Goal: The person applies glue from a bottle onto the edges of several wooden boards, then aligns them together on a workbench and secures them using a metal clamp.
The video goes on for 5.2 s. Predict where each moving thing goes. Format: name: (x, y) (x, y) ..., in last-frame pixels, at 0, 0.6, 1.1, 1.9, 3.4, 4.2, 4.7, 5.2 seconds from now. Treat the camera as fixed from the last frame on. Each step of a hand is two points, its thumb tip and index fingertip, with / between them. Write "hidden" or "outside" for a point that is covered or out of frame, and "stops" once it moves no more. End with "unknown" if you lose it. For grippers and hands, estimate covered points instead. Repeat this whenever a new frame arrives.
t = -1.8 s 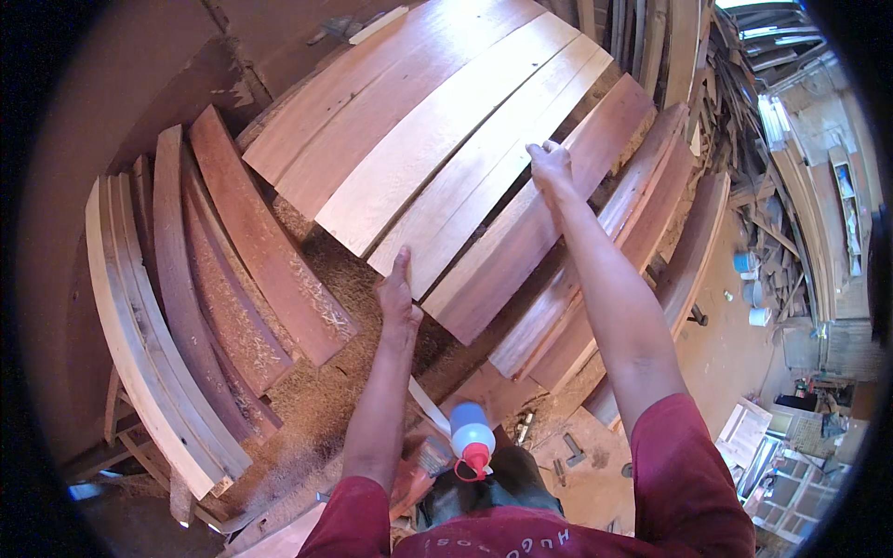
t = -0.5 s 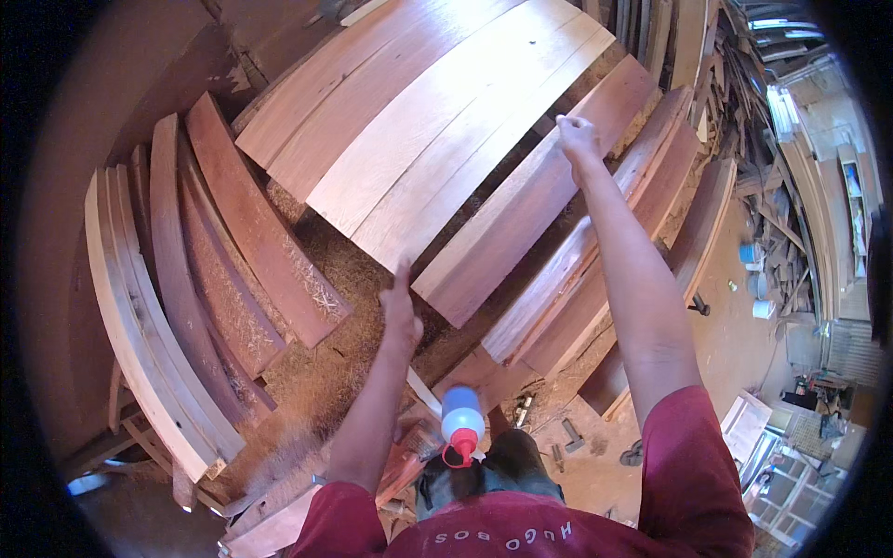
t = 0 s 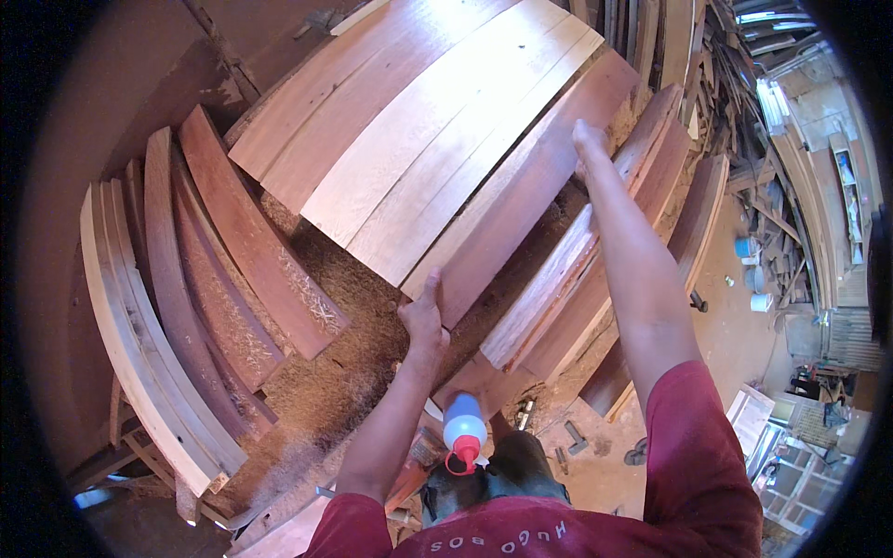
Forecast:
reddish-brown board with pale edge: (523, 188) (513, 178) (498, 150) (498, 150) (510, 152) (513, 142) stops
salmon-pink wooden board: (583, 234) (583, 234) (583, 234) (583, 234) (583, 234) (597, 195) (583, 200) (575, 188)
left hand: (436, 275)/(422, 278) (396, 265)/(413, 264) (337, 286)/(341, 282) (422, 406)/(405, 394) (391, 318)/(399, 319) (457, 408)/(427, 403) (490, 363)/(461, 360) (469, 354)/(456, 360)
right hand: (574, 122)/(577, 130) (574, 123)/(569, 131) (780, 212)/(765, 194) (775, 148)/(766, 138) (599, 59)/(597, 57) (664, 95)/(648, 82) (651, 97)/(641, 87) (644, 94)/(638, 92)

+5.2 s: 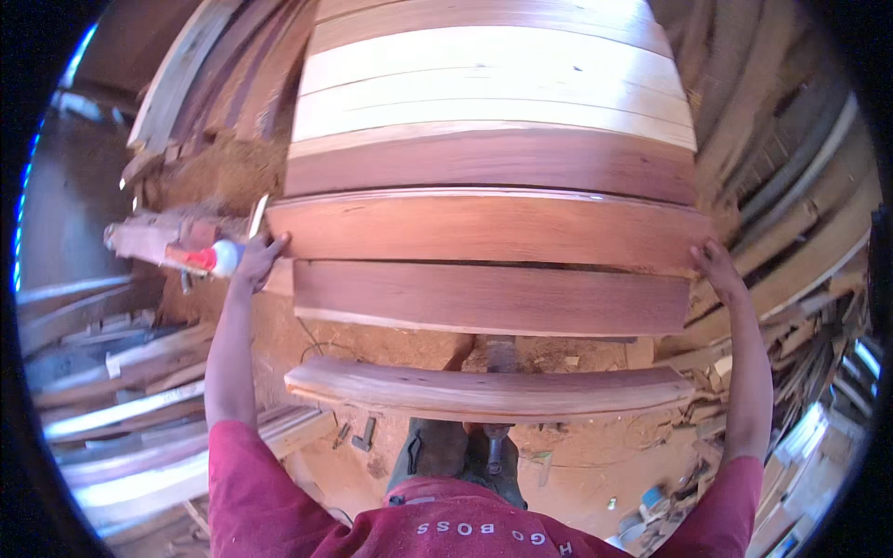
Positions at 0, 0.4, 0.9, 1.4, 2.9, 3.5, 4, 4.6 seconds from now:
salmon-pink wooden board: (491, 227) (502, 223) (505, 218) (503, 217) (495, 193) stops
reddish board with cream stripe: (488, 392) (488, 392) (488, 392) (488, 392) (506, 387) (509, 380) (512, 349) (509, 334)
left hand: (286, 236)/(285, 236) (290, 235)/(287, 247) (287, 229)/(280, 244) (283, 225)/(280, 237) (274, 371)/(272, 355) (312, 374)/(300, 345) (309, 333)/(310, 329) (309, 321)/(308, 333)
right hand: (690, 248)/(689, 245) (681, 241)/(676, 246) (682, 235)/(678, 245) (686, 237)/(682, 242) (677, 377)/(682, 357) (657, 384)/(672, 362) (659, 354)/(666, 341) (657, 337)/(661, 322)

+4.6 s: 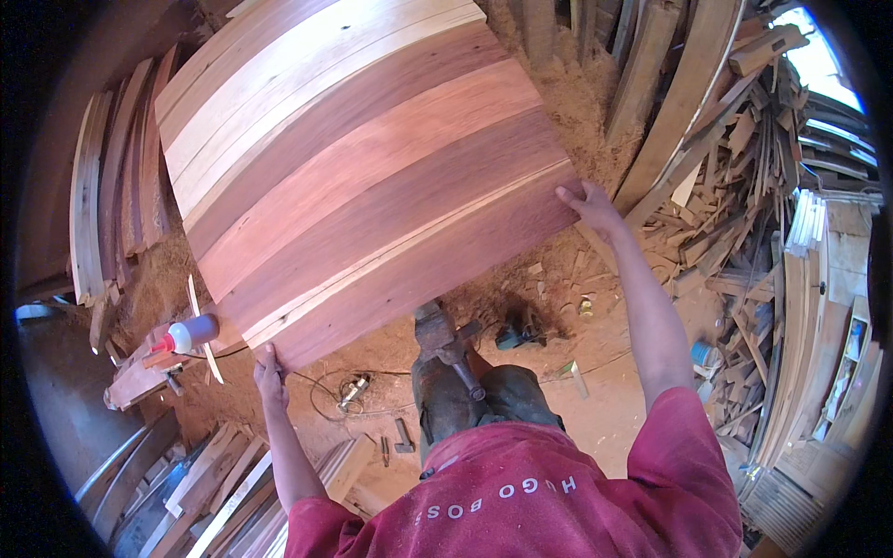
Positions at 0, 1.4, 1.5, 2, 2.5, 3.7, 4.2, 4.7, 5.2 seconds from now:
reddish board with cream stripe: (421, 265) (401, 256) stops
thin pale wooden strip: (202, 329) (202, 329) (202, 329) (217, 323) (206, 318) (428, 295) (416, 294) (422, 294) (423, 292)
metal bar clamp with crank handle: (444, 342) (444, 342) (444, 342) (446, 350) (391, 398) (451, 368) (443, 412) (431, 423) (443, 372)
left hand: (267, 346)/(271, 358) (366, 444)/(373, 447) (315, 433)/(320, 435) (224, 362)/(219, 363) (231, 359)/(231, 357) (358, 344)/(358, 335) (355, 338)/(356, 330) stops
right hand: (559, 193)/(563, 181) (542, 341)/(545, 333) (518, 362)/(517, 346) (471, 368)/(483, 353) (468, 411)/(469, 395) (486, 369)/(491, 350) (496, 393)/(500, 371) (459, 419)/(453, 406) (423, 398)/(421, 384)

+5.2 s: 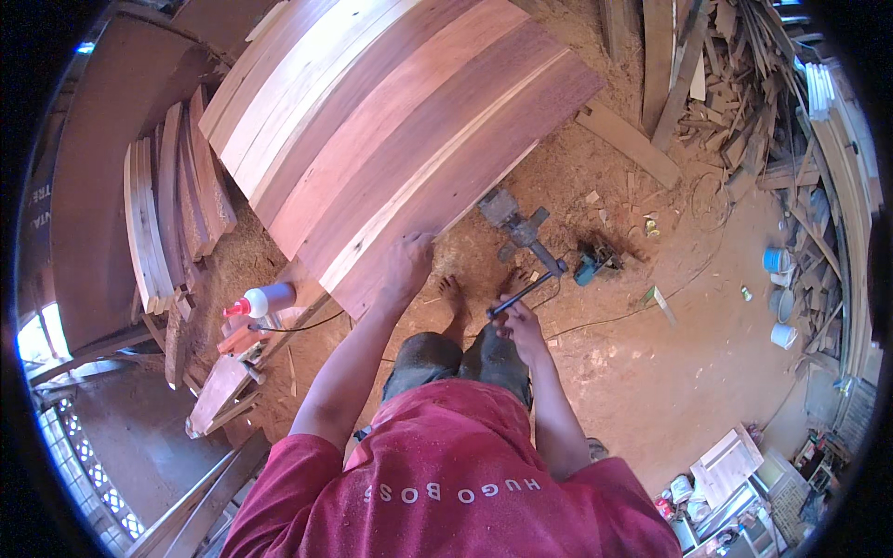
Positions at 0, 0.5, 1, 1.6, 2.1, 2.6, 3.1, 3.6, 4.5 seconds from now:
right hand: (510, 311)/(505, 298) (578, 262)/(577, 241) (577, 269)/(577, 242) (577, 269)/(575, 241) (542, 304)/(531, 290) (518, 311)/(505, 301) (518, 296)/(517, 276) (545, 279)/(545, 278) (514, 287)/(496, 288)

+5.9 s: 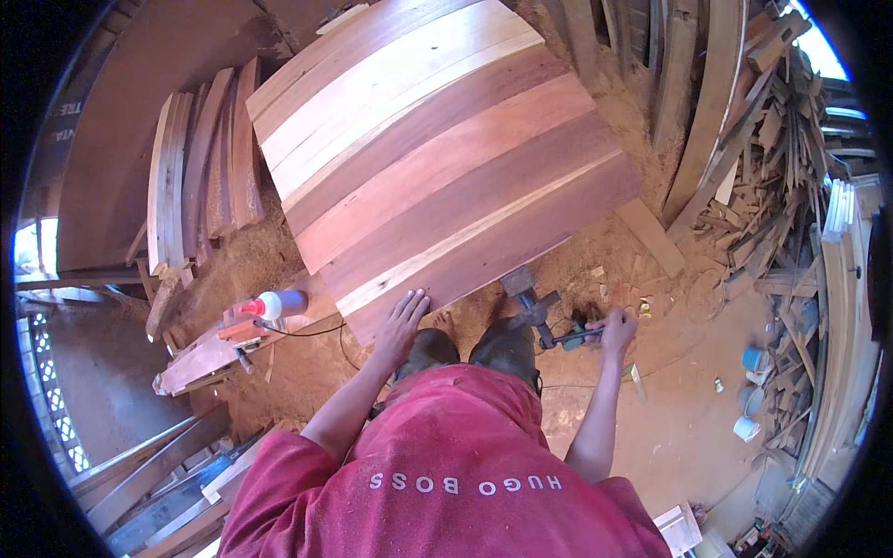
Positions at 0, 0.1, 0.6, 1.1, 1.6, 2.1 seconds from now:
left hand: (413, 322)/(425, 298) (414, 323)/(424, 299) (411, 328)/(422, 300) (449, 317)/(453, 277) (452, 309)/(465, 280) (451, 309)/(463, 278)
right hand: (614, 309)/(604, 319) (613, 296)/(605, 305) (578, 297)/(575, 302) (578, 313)/(580, 299) (562, 309)/(564, 303) (568, 314)/(567, 305)

